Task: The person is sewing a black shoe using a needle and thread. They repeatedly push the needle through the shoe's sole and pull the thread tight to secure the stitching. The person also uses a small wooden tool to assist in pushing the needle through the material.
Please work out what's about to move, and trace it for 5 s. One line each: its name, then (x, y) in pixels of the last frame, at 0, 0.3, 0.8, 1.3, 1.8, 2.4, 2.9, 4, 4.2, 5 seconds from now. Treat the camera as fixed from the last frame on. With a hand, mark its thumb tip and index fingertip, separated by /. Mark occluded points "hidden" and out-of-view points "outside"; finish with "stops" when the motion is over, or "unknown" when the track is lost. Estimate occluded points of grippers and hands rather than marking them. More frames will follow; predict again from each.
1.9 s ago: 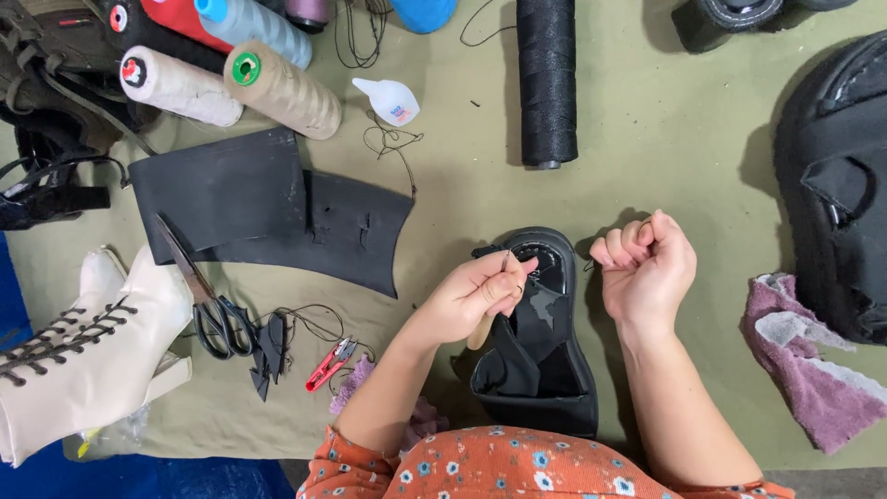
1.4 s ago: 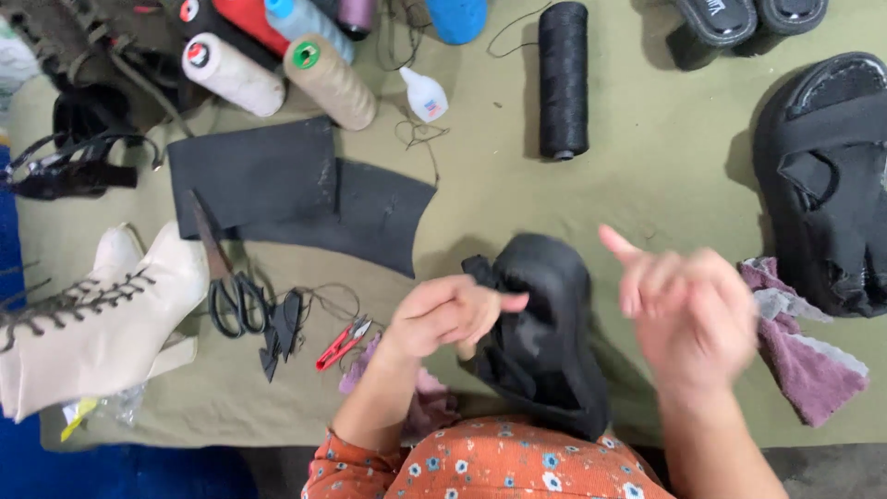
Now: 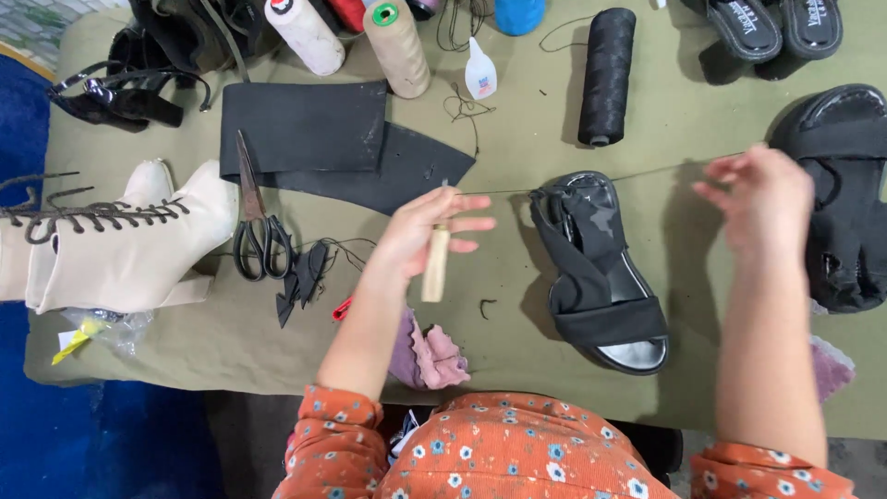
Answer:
black platform sandal: (599, 272) (599, 272) (555, 293) (549, 312) (560, 314) (545, 315) (545, 301) (541, 292) stops
wooden-handled stitching awl: (437, 258) (345, 276) (408, 275) (424, 283) (534, 286) (505, 262) (514, 266) (514, 259) (515, 260) (524, 260)
length of black stitching thread: (644, 172) (627, 197) stops
left hand: (455, 189)/(467, 200) (313, 213)/(321, 217) (384, 249)/(389, 224) (439, 274)/(448, 249) (549, 291)/(553, 272) (524, 268)/(517, 234) (513, 280)/(527, 243) (510, 271)/(517, 240) (511, 272)/(517, 240) (503, 284)/(519, 240)
right hand: (747, 158)/(739, 168) (735, 221)/(765, 194) (558, 334)/(592, 267) (523, 303)/(548, 250) (548, 303)/(554, 274) (547, 311)/(544, 277) (547, 306)/(554, 258) stops

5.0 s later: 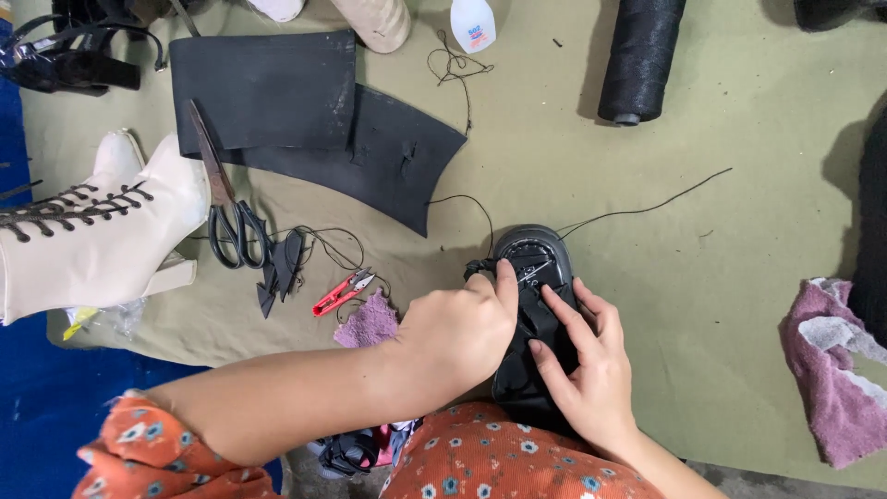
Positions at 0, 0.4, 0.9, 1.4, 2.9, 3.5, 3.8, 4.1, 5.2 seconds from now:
black platform sandal: (532, 330) (538, 327) (543, 324) (547, 313) (550, 308) (532, 322) (531, 326) (528, 324) (536, 304)
wooden-handled stitching awl: (510, 288) (523, 278) (535, 273) (537, 269) (543, 266) (516, 273) (512, 277) (499, 280) (521, 261)
left hand: (482, 317)/(505, 262) (491, 310)/(500, 264) (499, 309)/(512, 259) (493, 302)/(514, 258) (533, 281)/(521, 278) (517, 286)/(510, 275) (514, 293)/(515, 242) (506, 289)/(512, 242) (521, 278)/(507, 264)
right hand: (538, 343)/(547, 293) (545, 340)/(547, 296) (553, 338)/(550, 298) (555, 333)/(557, 294) (557, 330)/(559, 289) (545, 328)/(546, 279) (544, 333)/(542, 283) (540, 331)/(538, 285) (544, 321)/(545, 278)

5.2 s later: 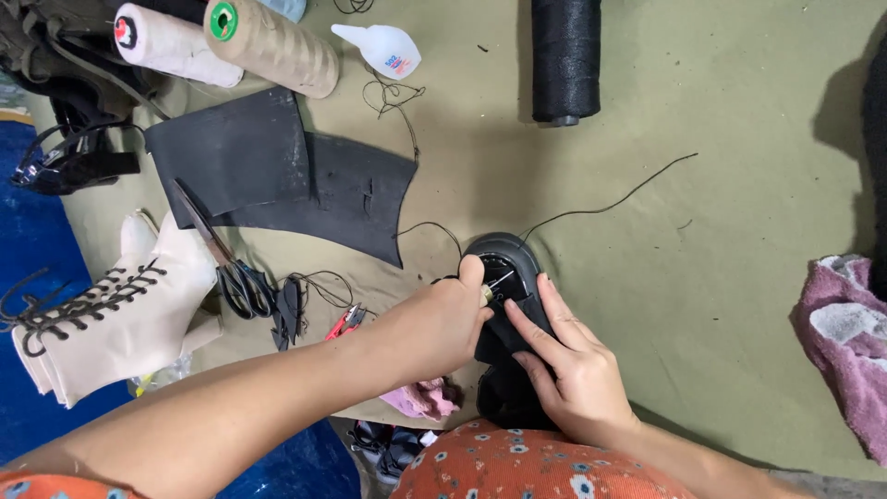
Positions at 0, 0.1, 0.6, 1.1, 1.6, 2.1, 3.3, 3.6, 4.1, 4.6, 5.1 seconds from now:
black platform sandal: (507, 335) (507, 334) (523, 353) (489, 452) (479, 434) (481, 442) stops
wooden-handled stitching awl: (484, 294) (489, 290) (492, 289) (423, 420) (397, 404) (405, 395) (413, 390) (413, 390) (410, 377) (409, 381) (411, 385)
length of black stitching thread: (611, 207) (611, 207) (611, 207) (611, 207) (494, 307) (496, 273) (541, 299) (548, 278) (527, 258) (499, 239) (486, 340)
left hand: (487, 312)/(470, 300) (495, 307)/(474, 297) (508, 300)/(484, 293) (439, 439)/(423, 405) (414, 419)/(392, 396) (422, 410)/(399, 385) (431, 407)/(409, 380) (431, 406)/(409, 383) (427, 393)/(406, 373) (420, 400)/(412, 371) (423, 401)/(415, 372)
right hand: (521, 351)/(512, 309) (522, 349)/(510, 308) (572, 345)/(557, 345) (465, 418)/(421, 345) (439, 403)/(450, 399) (434, 334)/(437, 336) (516, 374)/(515, 345) (507, 334)/(487, 309) (516, 314)/(513, 309) (498, 320)/(506, 314) (425, 414)/(461, 405)

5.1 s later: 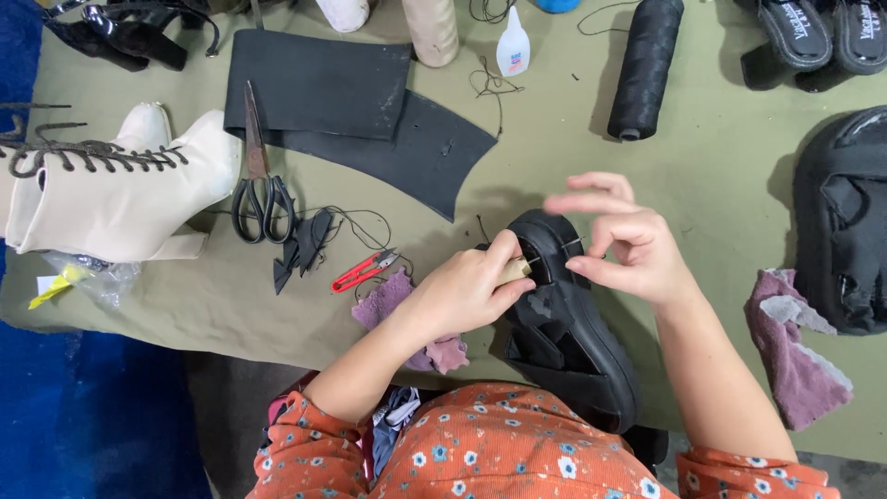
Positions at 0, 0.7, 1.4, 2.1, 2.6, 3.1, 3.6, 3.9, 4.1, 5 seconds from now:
black platform sandal: (570, 322) (565, 320) (570, 323) (599, 329) (590, 322) (601, 330) (582, 351) (579, 346) (596, 329) (591, 331)
wooden-handled stitching awl: (513, 270) (509, 270) (512, 273) (558, 263) (547, 269) (539, 281) (511, 312) (501, 315) (509, 310) (529, 292)
length of black stitching thread: (582, 245) (581, 231) (582, 245) (606, 251) (597, 239) (596, 243) (534, 215) stops
left hand: (525, 281)/(516, 262) (521, 283)/(510, 263) (527, 287)/(512, 261) (559, 279)/(548, 247) (554, 279)/(543, 253) (543, 290)/(544, 255) (543, 301)/(530, 306) (544, 277)/(518, 281) (541, 303)/(523, 290) (538, 298)/(537, 266)
right hand: (560, 265)/(585, 266) (585, 235)/(589, 225) (585, 251)/(590, 251) (604, 265)/(607, 276) (598, 270)/(592, 274) (586, 268)/(596, 285) (548, 301)/(562, 261) (542, 301)/(560, 259) (582, 257)/(579, 223) (544, 318)/(552, 275)

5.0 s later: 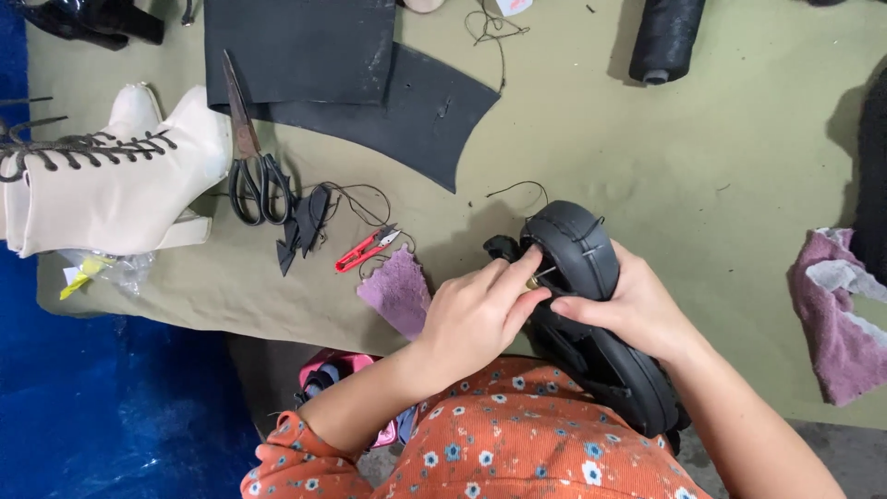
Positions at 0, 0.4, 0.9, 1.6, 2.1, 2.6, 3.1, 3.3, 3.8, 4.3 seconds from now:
wooden-handled stitching awl: (528, 283) (521, 278) (524, 260) (540, 258) (542, 263) (545, 269) (545, 263) (544, 264) (546, 268) (536, 275)
length of black stitching thread: (524, 184) (524, 184) (604, 221) (627, 236) (602, 233) (626, 231) (611, 234) (612, 233) (638, 237) (601, 243)
left hand: (538, 289)/(537, 254) (525, 286)/(534, 247) (533, 276)/(535, 240) (550, 270)/(549, 231) (551, 274)/(550, 236) (553, 281)/(551, 242) (553, 275)/(550, 239) (552, 275)/(548, 240) (553, 281)/(549, 245) (542, 285)/(543, 249)
right hand: (549, 306)/(559, 255) (549, 302)/(555, 254) (623, 232)/(607, 214) (603, 244)/(623, 256) (602, 243)/(613, 242) (631, 241)/(659, 233) (625, 242)/(615, 232) (623, 245)/(615, 231) (617, 240)/(616, 203) (607, 256)/(601, 255)

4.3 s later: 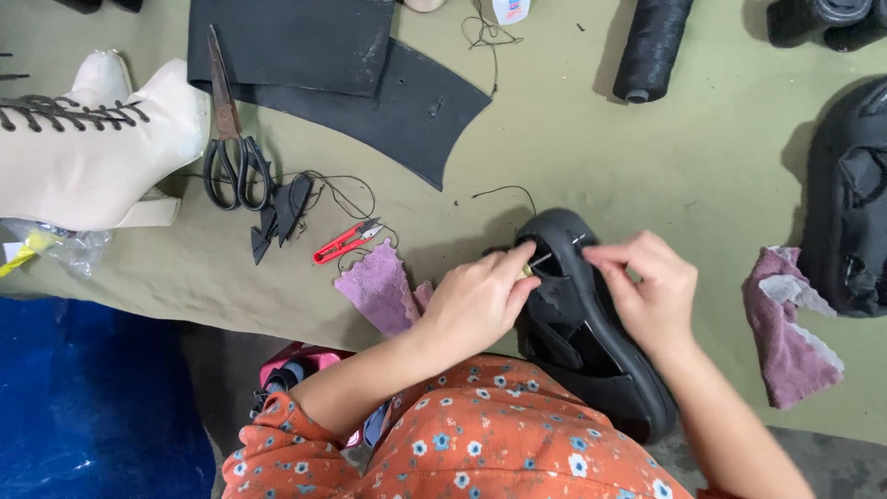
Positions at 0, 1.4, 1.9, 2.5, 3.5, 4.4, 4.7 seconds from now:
black platform sandal: (589, 327) (595, 318) (601, 319) (654, 272) (626, 260) (643, 242) (651, 254)
wooden-handled stitching awl: (524, 272) (512, 324) (508, 334) (572, 262) (521, 231) (527, 220) (562, 213)
length of black stitching thread: (586, 244) (496, 204) stops
left hand: (529, 281)/(532, 247) (537, 302)/(526, 292) (545, 301)/(526, 300) (589, 270)/(580, 249) (533, 234)/(531, 184) (546, 225)/(552, 167) (586, 227)/(581, 215)
right hand: (591, 257)/(585, 256) (544, 303)/(562, 259) (554, 303)/(553, 268) (609, 244)/(637, 216) (576, 195)/(575, 184) (619, 201)/(649, 167) (620, 215)/(647, 180)

